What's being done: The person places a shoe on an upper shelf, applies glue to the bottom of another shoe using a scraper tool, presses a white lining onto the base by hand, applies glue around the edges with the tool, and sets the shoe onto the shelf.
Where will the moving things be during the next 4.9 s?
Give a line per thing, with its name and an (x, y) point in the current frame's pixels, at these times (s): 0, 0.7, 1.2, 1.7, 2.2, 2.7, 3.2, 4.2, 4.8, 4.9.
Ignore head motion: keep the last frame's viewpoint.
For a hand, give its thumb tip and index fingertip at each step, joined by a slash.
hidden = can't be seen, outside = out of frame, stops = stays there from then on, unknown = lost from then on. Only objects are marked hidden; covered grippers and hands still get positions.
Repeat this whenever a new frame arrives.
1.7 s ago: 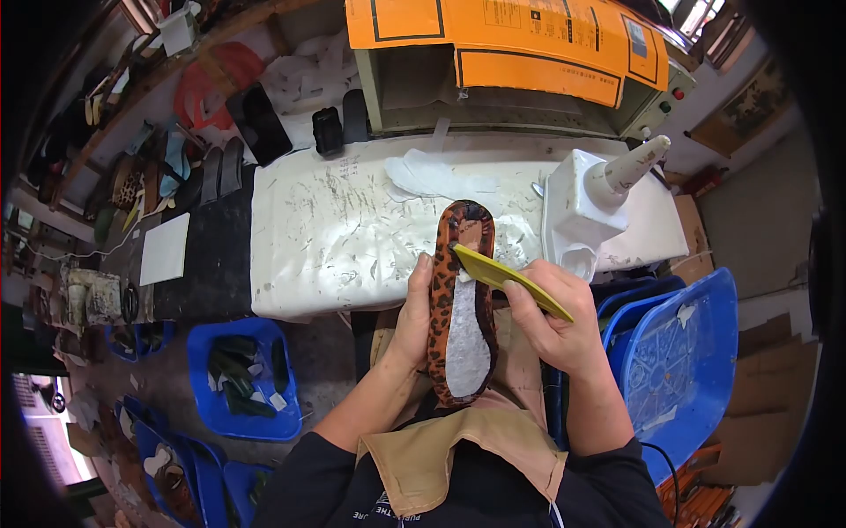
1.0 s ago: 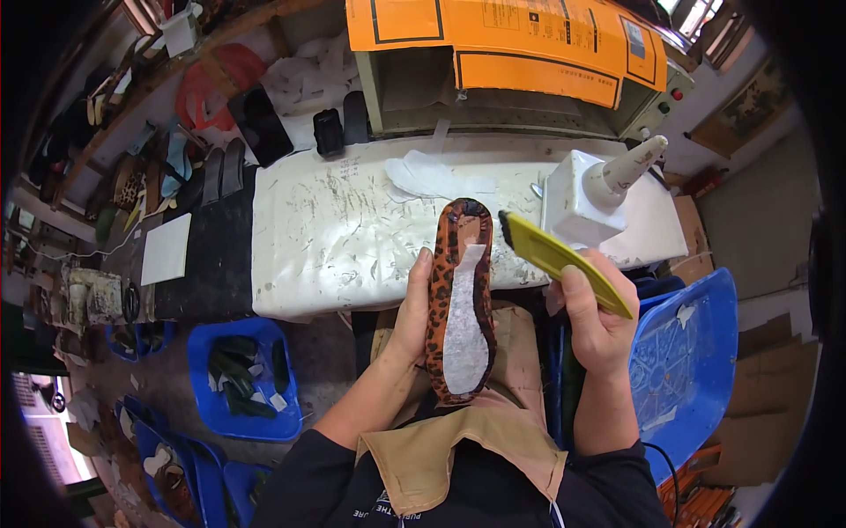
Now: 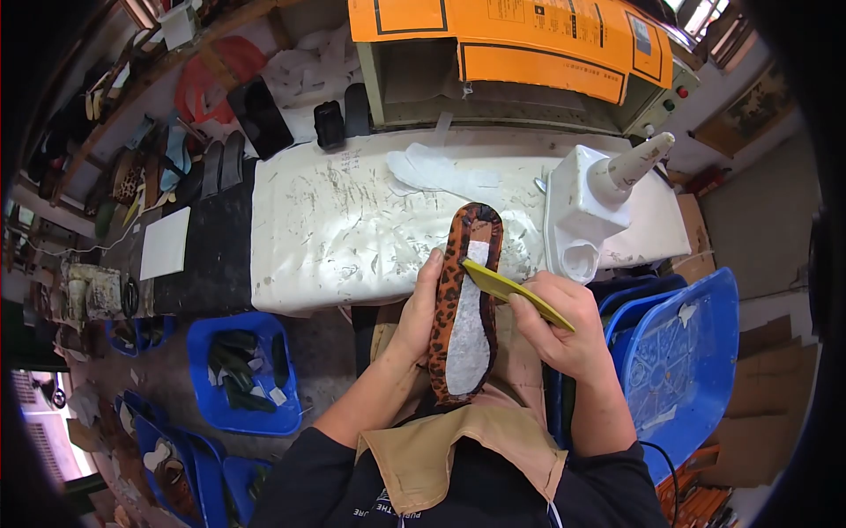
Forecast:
leopard-print shoe with white lining: (467, 304) (464, 305) (465, 304) (464, 295) (472, 294) (483, 292) stops
yellow-green glue scraper brush: (517, 293) (506, 320) (505, 367) (606, 274) (600, 270) (546, 309) (530, 322) (516, 354) (514, 376) (515, 382)
left hand: (433, 253)/(479, 257) (432, 252)/(475, 256) (431, 252)/(473, 260) (431, 246)/(476, 256) (442, 245)/(484, 258) (456, 252)/(488, 252) (461, 250)/(489, 256) (458, 240)/(491, 254) stops
right hand: (516, 305)/(521, 310) (509, 331)/(516, 335) (516, 368)/(522, 369) (605, 281)/(602, 294) (602, 273)/(594, 287) (547, 316)/(538, 325) (529, 331)/(532, 343) (523, 364)/(519, 359) (518, 382)/(519, 379) (520, 387)/(517, 383)

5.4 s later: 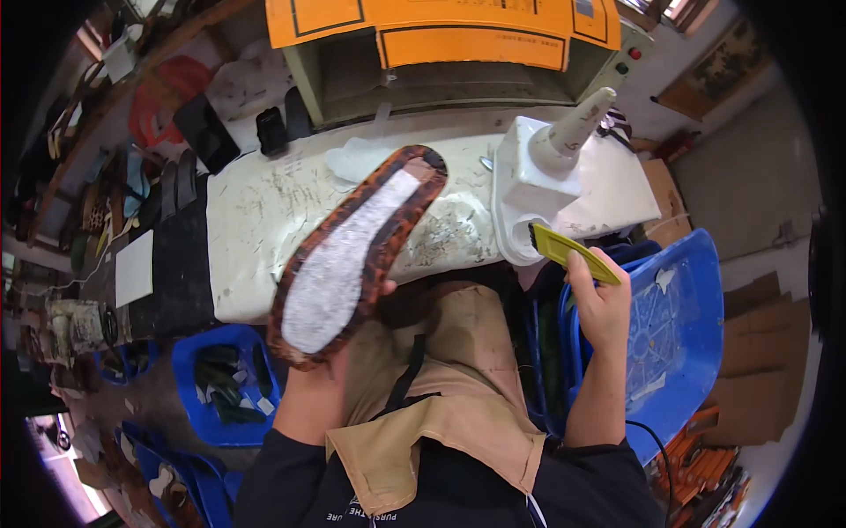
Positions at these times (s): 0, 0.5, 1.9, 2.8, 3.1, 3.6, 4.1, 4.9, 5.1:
leopard-print shoe with white lining: (354, 251) (304, 213) (388, 242) (388, 241) (386, 248) (403, 261) (417, 290) (423, 306) (412, 283)
yellow-green glue scraper brush: (572, 253) (547, 242) (433, 288) (422, 313) (419, 310) (428, 302) (435, 299) (450, 308) (484, 279)
left hand: (320, 257)/(356, 222) (308, 253)/(319, 195) (418, 245)/(372, 194) (413, 249)/(386, 197) (424, 269)/(405, 209) (427, 307)/(430, 251) (424, 341)/(435, 306) (415, 352)/(433, 320) (404, 306)/(430, 282)
right hand: (573, 262)/(566, 274) (549, 247)/(547, 254) (431, 300)/(438, 313) (425, 327)/(422, 323) (426, 325)/(423, 318) (437, 316)/(433, 307) (449, 309)/(443, 303) (461, 314)/(469, 311) (490, 290)/(502, 294)

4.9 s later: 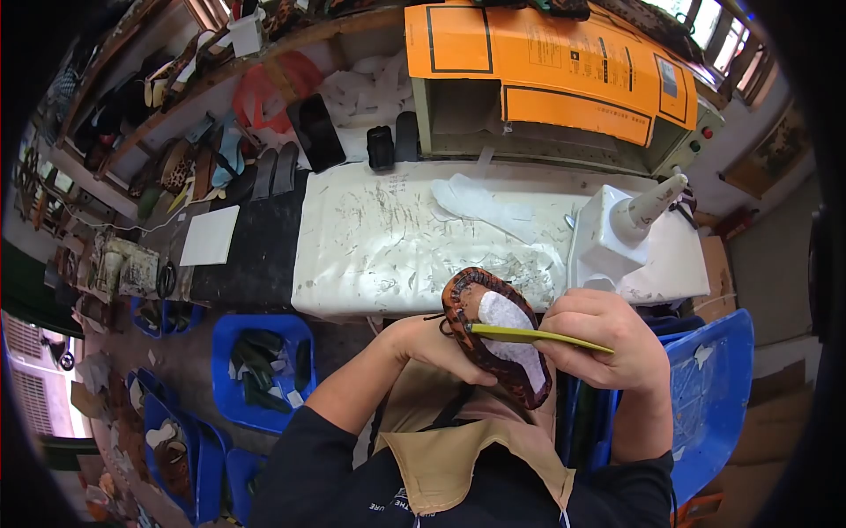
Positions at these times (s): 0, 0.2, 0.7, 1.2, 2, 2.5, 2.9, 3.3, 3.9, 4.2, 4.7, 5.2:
leopard-print shoe with white lining: (500, 337) (498, 314) (481, 303) (481, 312) (481, 312) (488, 316) (489, 317) (487, 317) (487, 321) (486, 322) (495, 320) (499, 320)
yellow-green glue scraper brush: (538, 337) (568, 318) (546, 272) (547, 276) (531, 321) (561, 280) (550, 295) (539, 313) (532, 337) (567, 324) (614, 303) (608, 309)
left hand: (484, 375)/(504, 351) (488, 332)/(511, 317) (439, 266)/(493, 275) (456, 282)/(487, 285) (457, 279)/(488, 283) (466, 280)/(496, 294) (472, 278)/(502, 290) (467, 277)/(500, 285) (469, 275)/(503, 291) (467, 270)/(508, 290) (473, 269)/(510, 289) (479, 270)/(516, 293)
right hand: (546, 344)/(552, 342) (571, 328)/(579, 333) (546, 285)/(546, 302) (544, 288)/(546, 299) (535, 329)/(542, 333) (557, 295)/(560, 308) (549, 306)/(553, 315) (539, 323)/(544, 329) (534, 346)/(541, 346) (569, 334)/(572, 343) (616, 309)/(611, 323) (611, 312)/(603, 326)

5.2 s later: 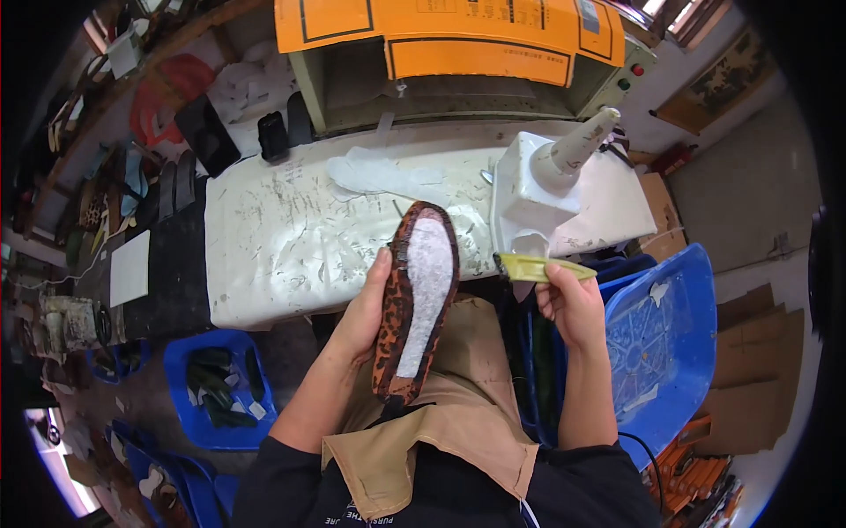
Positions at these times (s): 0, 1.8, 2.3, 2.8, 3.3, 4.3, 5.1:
leopard-print shoe with white lining: (418, 301) (417, 300) (419, 299) (425, 304) (423, 302) (415, 334) (411, 325)
yellow-green glue scraper brush: (543, 268) (462, 354) (446, 393) (479, 294) (468, 319) (513, 275) (531, 270)
left hand: (383, 251)/(433, 267) (390, 247)/(436, 255) (393, 251)/(437, 263) (399, 261)/(438, 266) (390, 254)/(433, 257) (397, 287)/(430, 303) (380, 291)/(424, 292)
right hand: (547, 271)/(541, 287) (466, 362)/(475, 366) (459, 384)/(469, 386) (483, 293)/(490, 306) (475, 320)/(478, 325) (507, 271)/(511, 267) (539, 267)/(542, 266)

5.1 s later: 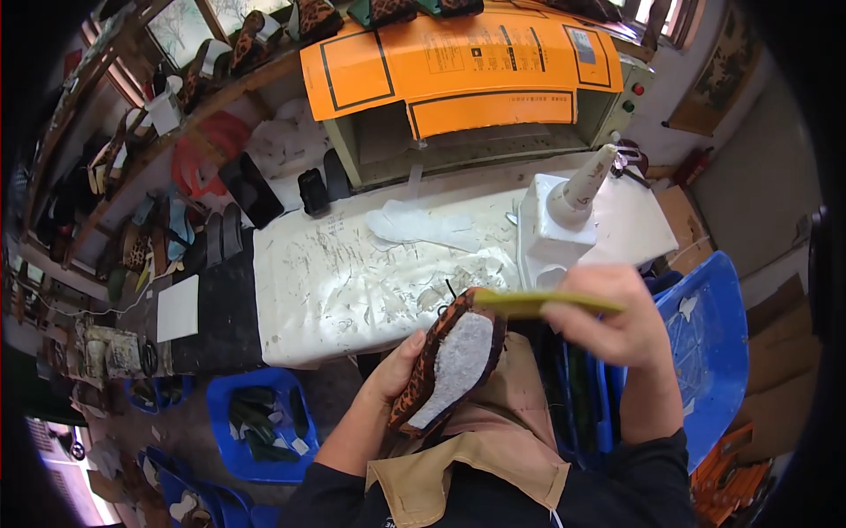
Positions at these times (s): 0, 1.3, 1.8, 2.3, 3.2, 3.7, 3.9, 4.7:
leopard-print shoe with white lining: (449, 359) (457, 342) (457, 325) (451, 316) (446, 313) (446, 315) (450, 315) (463, 315)
yellow-green glue scraper brush: (545, 302) (550, 299) (544, 299) (528, 318) (585, 298) (568, 289) (573, 293) (504, 369)
left hand: (420, 330)/(460, 330) (405, 314)/(460, 304) (411, 292)/(467, 286) (402, 280)/(459, 269) (404, 284)/(460, 287) (406, 287)/(460, 292) (416, 282)/(467, 290) (436, 279)/(472, 280)
right hand: (551, 299)/(554, 298) (547, 318)/(551, 326) (541, 316)/(544, 324) (525, 331)/(531, 338) (586, 302)/(581, 313) (570, 291)/(568, 305) (577, 290)/(568, 309) (505, 377)/(515, 384)

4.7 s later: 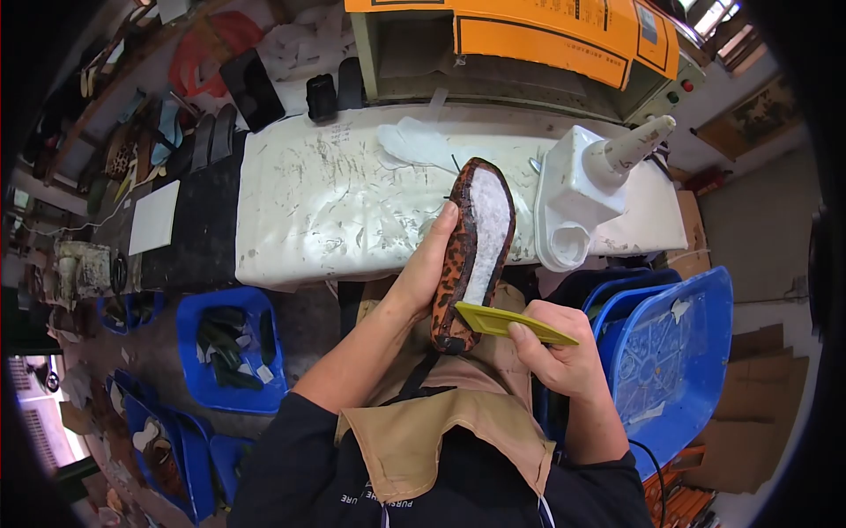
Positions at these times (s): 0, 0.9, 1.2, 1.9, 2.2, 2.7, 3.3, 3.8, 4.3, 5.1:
leopard-print shoe with white lining: (475, 253) (482, 278) (485, 292) (416, 207) (417, 262) (447, 280) (462, 280) (465, 286) (470, 290) (471, 291)
yellow-green glue scraper brush: (514, 323) (493, 343) (488, 344) (621, 224) (565, 239) (508, 231) (520, 259) (513, 272) (508, 266) (522, 285)
left hand: (453, 207)/(489, 218) (479, 225)/(511, 254) (487, 236)/(514, 263) (377, 216)/(430, 199) (378, 217)/(437, 213) (401, 229)/(462, 233) (410, 242)/(463, 220) (414, 244)/(464, 227) (421, 244)/(471, 233) (429, 236)/(478, 232)
right hand: (514, 333)/(523, 343) (501, 348)/(508, 348) (497, 345)/(506, 342) (625, 233)/(615, 248) (575, 245)/(569, 272) (504, 245)/(511, 260) (513, 267)/(511, 280) (503, 282)/(501, 292) (506, 274)/(505, 282) (522, 297)/(529, 307)

